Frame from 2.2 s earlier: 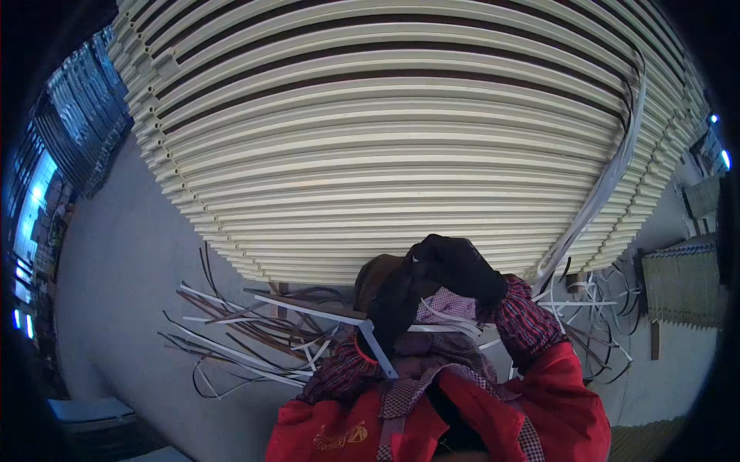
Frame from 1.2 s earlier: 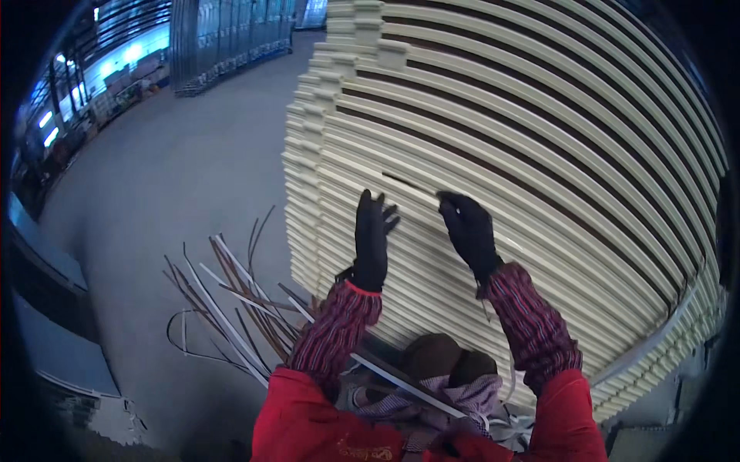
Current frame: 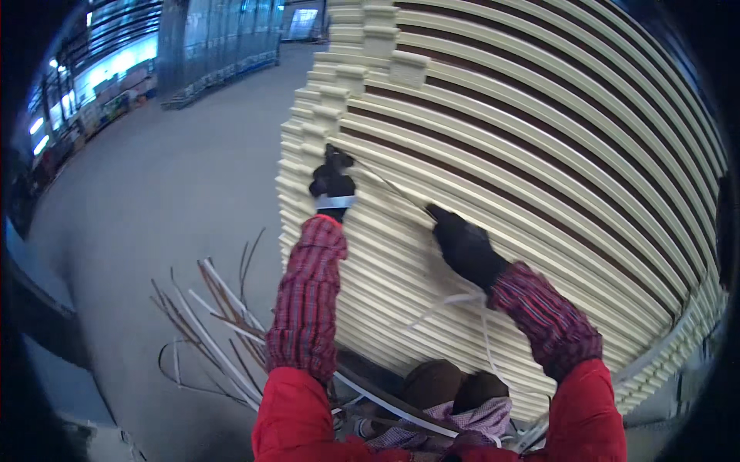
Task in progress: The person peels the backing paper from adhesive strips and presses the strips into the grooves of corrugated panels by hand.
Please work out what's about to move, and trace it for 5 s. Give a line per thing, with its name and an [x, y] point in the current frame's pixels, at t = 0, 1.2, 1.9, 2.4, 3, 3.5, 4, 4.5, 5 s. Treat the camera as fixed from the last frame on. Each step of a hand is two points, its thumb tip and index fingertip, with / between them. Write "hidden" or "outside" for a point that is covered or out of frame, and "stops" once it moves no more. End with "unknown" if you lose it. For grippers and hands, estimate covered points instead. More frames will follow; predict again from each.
brown adhesive strip with white backing: [414, 204] [526, 253] [513, 279] [510, 270] [538, 280] [543, 253] [544, 265] [515, 246] [511, 217]
left hand: [339, 178]/[334, 146] [585, 323]/[586, 317] [604, 401]/[608, 391] [512, 237]/[495, 214] [494, 235]/[483, 210] [486, 227]/[479, 208] [626, 346]/[638, 317] [608, 331]/[627, 315] [391, 250]/[386, 231]
right hand: [437, 233]/[432, 208] [608, 329]/[607, 326] [620, 421]/[625, 414] [616, 380]/[620, 369] [649, 342]/[648, 338] [653, 323]/[648, 327] [650, 324]/[646, 327] [577, 388]/[591, 373] [457, 441]/[458, 433]

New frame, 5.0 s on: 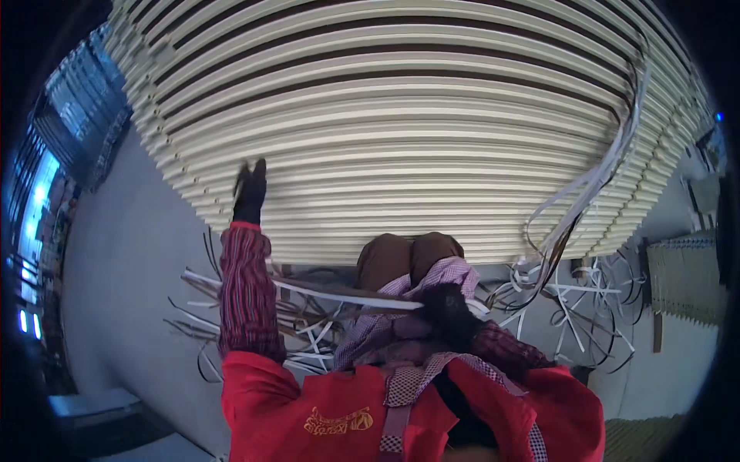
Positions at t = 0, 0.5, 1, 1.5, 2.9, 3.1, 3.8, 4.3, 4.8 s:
brown adhesive strip with white backing: [358, 299] [432, 264] [443, 262] [452, 290] [389, 212] [377, 215] [284, 175] [285, 176] [295, 141]
left hand: [265, 166]/[257, 154] [354, 250]/[365, 242] [412, 232]/[418, 225] [430, 253]/[439, 240] [274, 217]/[280, 201] [301, 188]/[310, 170] [223, 149]/[204, 146] [223, 149]/[216, 139] [211, 153]/[205, 138]
right hand: [424, 312]/[421, 302] [531, 280]/[530, 272] [485, 312]/[482, 312] [427, 250]/[430, 242] [573, 241]/[577, 233] [478, 183]/[486, 152] [222, 137]/[225, 130] [217, 136]/[221, 133] [353, 154]/[335, 140]

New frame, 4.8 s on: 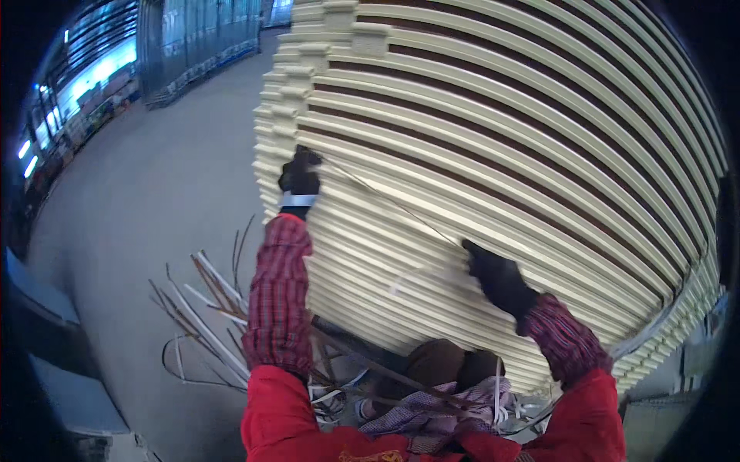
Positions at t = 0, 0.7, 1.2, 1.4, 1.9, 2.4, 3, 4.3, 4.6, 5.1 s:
brown adhesive strip with white backing: [422, 221] [517, 237] [533, 258] [554, 276] [542, 274] [544, 302] [583, 276] [544, 241] [538, 242] [548, 240]
brown adhesive strip with white backing: hidden hidden hidden hidden hidden hidden hidden hidden [436, 393] [438, 368]
left hand: [310, 171]/[313, 151] [460, 205]/[428, 188] [554, 285]/[561, 293] [573, 297]/[581, 301] [564, 397]/[575, 375] [430, 201]/[407, 182] [393, 194]/[382, 176] [595, 318]/[614, 299] [481, 262]/[497, 231] [440, 411]/[448, 402]
right hand: [477, 267]/[467, 245] [597, 279]/[599, 291] [606, 367]/[606, 366] [575, 457]/[575, 456] [581, 364]/[587, 336] [585, 393]/[588, 378] [642, 322]/[641, 322] [603, 348]/[619, 337] [468, 422]/[474, 406] [481, 400]/[481, 389]

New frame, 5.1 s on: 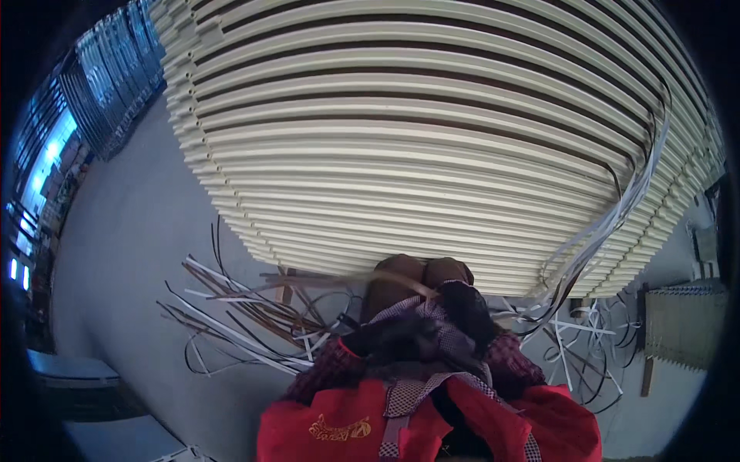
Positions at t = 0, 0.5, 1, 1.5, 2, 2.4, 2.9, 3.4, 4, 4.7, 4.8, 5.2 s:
brown adhesive strip with white backing: [387, 278] [416, 303] [427, 313] [434, 316] [446, 293] [405, 241] [460, 277] [452, 313] [465, 316] [458, 320] [456, 320] [397, 259]
left hand: [408, 324]/[417, 314] [392, 313]/[394, 293] [418, 334]/[429, 328] [423, 326]/[435, 318] [412, 272]/[419, 269] [456, 292]/[466, 298] [459, 281]/[466, 278] [447, 282]/[450, 260] [455, 310]/[459, 285] [449, 305]/[444, 267] [447, 307]/[445, 269] [287, 235]/[295, 213]
right hand: [443, 304]/[441, 292] [461, 316]/[455, 307] [438, 309]/[438, 302] [455, 312]/[457, 307] [489, 326]/[486, 311] [501, 313]/[498, 291] [486, 280]/[492, 248] [442, 275]/[442, 264] [449, 295]/[452, 288] [443, 295]/[447, 285] [442, 295]/[445, 285] [564, 291]/[573, 282]

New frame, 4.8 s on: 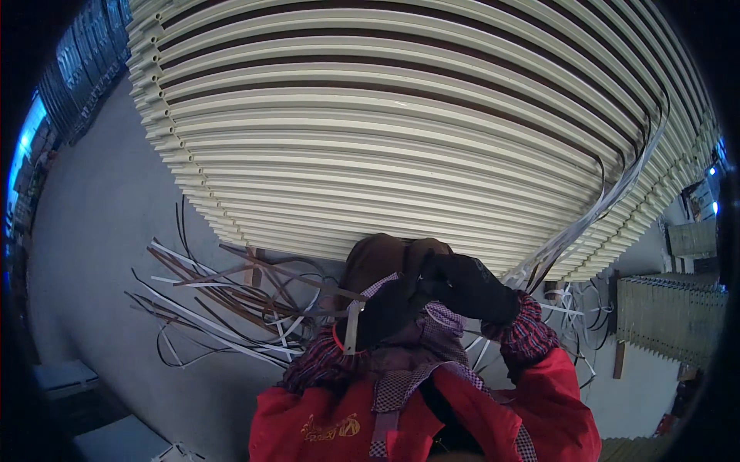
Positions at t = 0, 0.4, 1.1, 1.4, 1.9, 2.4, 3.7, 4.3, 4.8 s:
brown adhesive strip with white backing: [442, 312] [378, 242] [317, 172] [313, 177] [283, 137] [363, 122] [415, 158] stops
left hand: [430, 297]/[427, 256] [249, 223]/[257, 196] [194, 152]/[180, 145] [203, 145]/[189, 127] [195, 142]/[191, 123] [210, 119]/[183, 119] [531, 265]/[533, 255] [305, 120]/[275, 111] [285, 132]/[264, 115]
right hand: [427, 286]/[430, 275] [540, 273]/[549, 264] [203, 123]/[209, 120] [200, 122]/[208, 120] [262, 152]/[248, 131] [497, 145]/[507, 153] [553, 354]/[555, 354] [528, 248]/[527, 234] [562, 212]/[558, 179]

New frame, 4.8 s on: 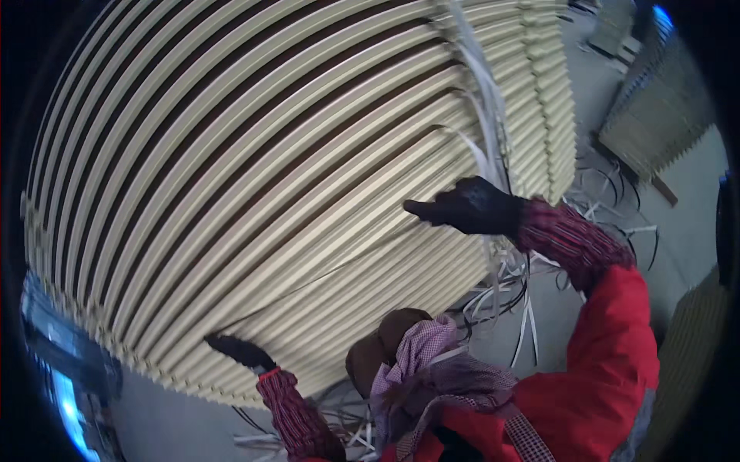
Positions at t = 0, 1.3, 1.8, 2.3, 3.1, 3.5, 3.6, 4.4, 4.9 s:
brown adhesive strip with white backing: [330, 273] [325, 219] [288, 247] [313, 211] stops
brown adhesive strip with white backing: hidden hidden [379, 396] [370, 376] [368, 354] [437, 369] [417, 371] [401, 372] [308, 361]
left hand: [228, 338]/[209, 337] [453, 203]/[447, 166] [353, 268]/[348, 237] [355, 405]/[363, 394] [377, 365]/[389, 355] [418, 369]/[427, 365] [419, 371]/[429, 367] [388, 386]/[386, 368] [261, 384]/[259, 362]
right hand: [451, 217]/[410, 204] [451, 156]/[465, 153] [416, 375]/[410, 361] [392, 365]/[390, 356] [472, 351]/[471, 350] [424, 366]/[411, 351] [405, 375]/[397, 362] [415, 338]/[413, 332] [333, 340]/[307, 315]

